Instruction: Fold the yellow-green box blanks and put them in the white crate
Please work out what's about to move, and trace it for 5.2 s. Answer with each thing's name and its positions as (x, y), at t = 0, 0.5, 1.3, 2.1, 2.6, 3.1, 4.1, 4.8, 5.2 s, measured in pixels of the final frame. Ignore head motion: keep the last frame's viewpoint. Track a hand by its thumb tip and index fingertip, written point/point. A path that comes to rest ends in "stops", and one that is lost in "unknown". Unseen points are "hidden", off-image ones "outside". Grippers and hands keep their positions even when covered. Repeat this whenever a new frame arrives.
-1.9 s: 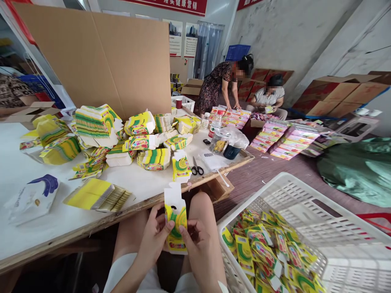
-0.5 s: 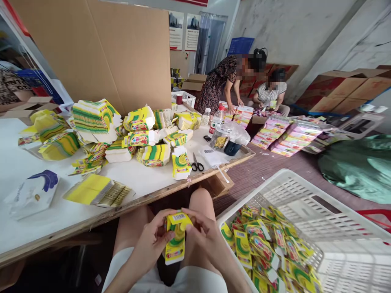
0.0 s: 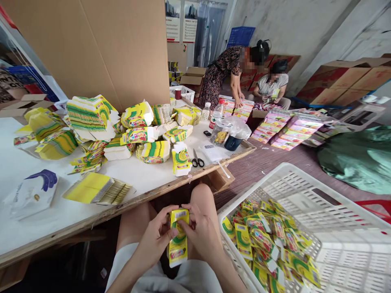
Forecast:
yellow-green box blank: (178, 238) (185, 243) hidden hidden hidden hidden hidden hidden hidden
yellow-green box blank: (181, 160) (181, 160) (199, 195) (180, 216) (183, 221) (182, 244) (178, 233) (251, 215) hidden
left hand: (179, 228)/(179, 208) (191, 228)/(197, 223) (181, 211)/(192, 205) (178, 211)/(185, 206) (177, 217)/(174, 198) (176, 238)/(174, 208) (178, 228)/(175, 211) (190, 189)/(187, 169) (174, 178)/(180, 171)
right hand: (184, 220)/(181, 208) (193, 223)/(195, 226) (215, 205)/(204, 204) (186, 218)/(185, 217) (190, 218)/(191, 200) (191, 219)/(191, 230) (185, 224)/(183, 208) (236, 210)/(238, 201) (198, 214)/(192, 213)

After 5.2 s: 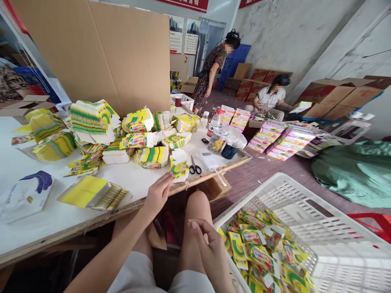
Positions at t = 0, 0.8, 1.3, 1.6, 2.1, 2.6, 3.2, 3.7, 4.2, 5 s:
yellow-green box blank: (178, 167) (168, 226) (169, 224) (171, 223) (171, 238) (174, 237) (172, 239) (176, 243) hidden hidden
left hand: (170, 184)/(177, 177) (163, 220)/(177, 214) (167, 215)/(171, 209) (167, 224)/(162, 203) (170, 238)/(168, 220) (171, 241)/(171, 209) (171, 233)/(173, 213) (177, 237)/(178, 217) (183, 188)/(183, 171) (174, 181)/(179, 180)
right hand: (193, 221)/(188, 220) (178, 225)/(178, 218) (175, 228)/(175, 230) (178, 226)/(182, 209) (181, 225)/(179, 216) (186, 222)/(184, 209) (179, 226)/(177, 211) (185, 220)/(182, 217) (250, 222)/(256, 217) (200, 215)/(194, 219)

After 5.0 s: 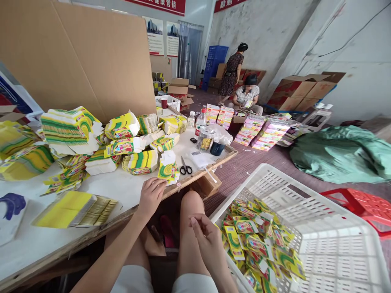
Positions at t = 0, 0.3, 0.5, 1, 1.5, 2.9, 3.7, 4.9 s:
yellow-green box blank: (167, 168) (184, 203) (177, 216) (172, 231) (175, 225) (173, 253) (192, 240) hidden
left hand: (165, 186)/(170, 184) (171, 240)/(181, 240) (162, 235)/(162, 214) (168, 228)/(178, 220) (172, 222)/(167, 210) (172, 243)/(175, 221) (185, 231)/(186, 212) (203, 206)/(200, 181)
right hand: (192, 217)/(187, 222) (188, 215)/(183, 213) (183, 222)/(180, 218) (178, 233)/(177, 227) (178, 228)/(181, 234) (179, 238)/(175, 221) (199, 224)/(196, 219) (207, 218)/(203, 215)

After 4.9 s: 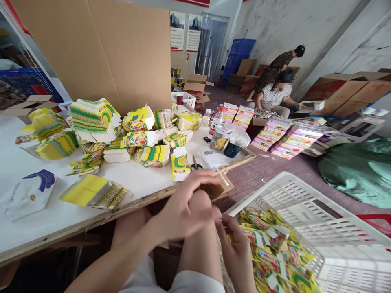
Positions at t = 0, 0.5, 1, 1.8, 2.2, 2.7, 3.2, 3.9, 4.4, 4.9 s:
yellow-green box blank: (180, 164) (181, 164) (211, 214) (172, 225) (179, 221) (179, 221) (180, 241) (177, 234) (177, 243) (192, 242)
left hand: (216, 206)/(215, 181) (184, 180)/(185, 174) (179, 241)/(193, 236) (173, 217)/(178, 208) (182, 224)/(181, 214) (175, 223)/(167, 202) (178, 241)/(176, 217) (176, 232)/(180, 213) (178, 236)/(180, 211) (190, 238)/(195, 216)
right hand: (217, 219)/(213, 215) (209, 220)/(205, 217) (207, 216)/(201, 221) (175, 231)/(176, 218) (181, 224)/(182, 228) (189, 225)/(189, 211) (189, 226)/(185, 231) (189, 223)/(183, 213) (185, 228)/(182, 213) (196, 221)/(194, 218)

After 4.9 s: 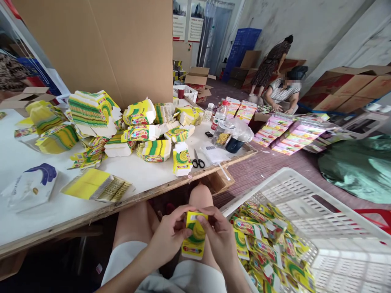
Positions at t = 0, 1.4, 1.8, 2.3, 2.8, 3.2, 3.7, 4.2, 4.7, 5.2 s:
yellow-green box blank: (182, 160) (180, 220) (182, 216) (186, 220) (186, 239) (182, 238) (184, 235) (187, 238) (226, 234) (266, 230)
left hand: (192, 231)/(197, 210) (174, 214)/(188, 209) (180, 210)/(186, 208) (183, 219)/(177, 195) (185, 237)/(182, 221) (182, 229)/(182, 207) (183, 226)/(184, 206) (187, 229)/(186, 206) (190, 192)/(191, 172) (179, 188)/(186, 178)
right hand: (198, 215)/(196, 212) (189, 219)/(187, 213) (185, 218)/(185, 222) (194, 218)/(196, 201) (194, 219)/(190, 222) (204, 215)/(192, 212) (190, 222)/(189, 207) (197, 220)/(195, 210) (252, 215)/(254, 212) (215, 211)/(205, 211)

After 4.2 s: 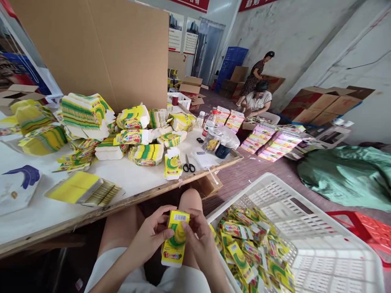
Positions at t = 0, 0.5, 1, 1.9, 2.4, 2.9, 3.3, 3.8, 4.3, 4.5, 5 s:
yellow-green box blank: (175, 238) (211, 234) (248, 229) stops
yellow-green box blank: (173, 164) (173, 164) (177, 168) (168, 218) (175, 216) (175, 232) (176, 234) (174, 233) (176, 235) (174, 235) (182, 236)
left hand: (176, 229)/(176, 208) (180, 194)/(181, 175) (170, 190)/(176, 181) (168, 212)/(177, 204) (172, 215)/(164, 199) (173, 231)/(170, 214) (174, 233)/(174, 206) (173, 228)/(177, 208) (176, 227)/(177, 203) (174, 225)/(175, 203) (184, 231)/(186, 212)
right hand: (185, 220)/(184, 212) (235, 214)/(237, 212) (202, 211)/(193, 212) (176, 222)/(176, 215) (178, 219)/(180, 215) (182, 218)/(179, 215) (189, 215)/(187, 205) (179, 218)/(178, 207) (179, 221)/(178, 206) (177, 220)/(177, 204) (189, 216)/(188, 215)

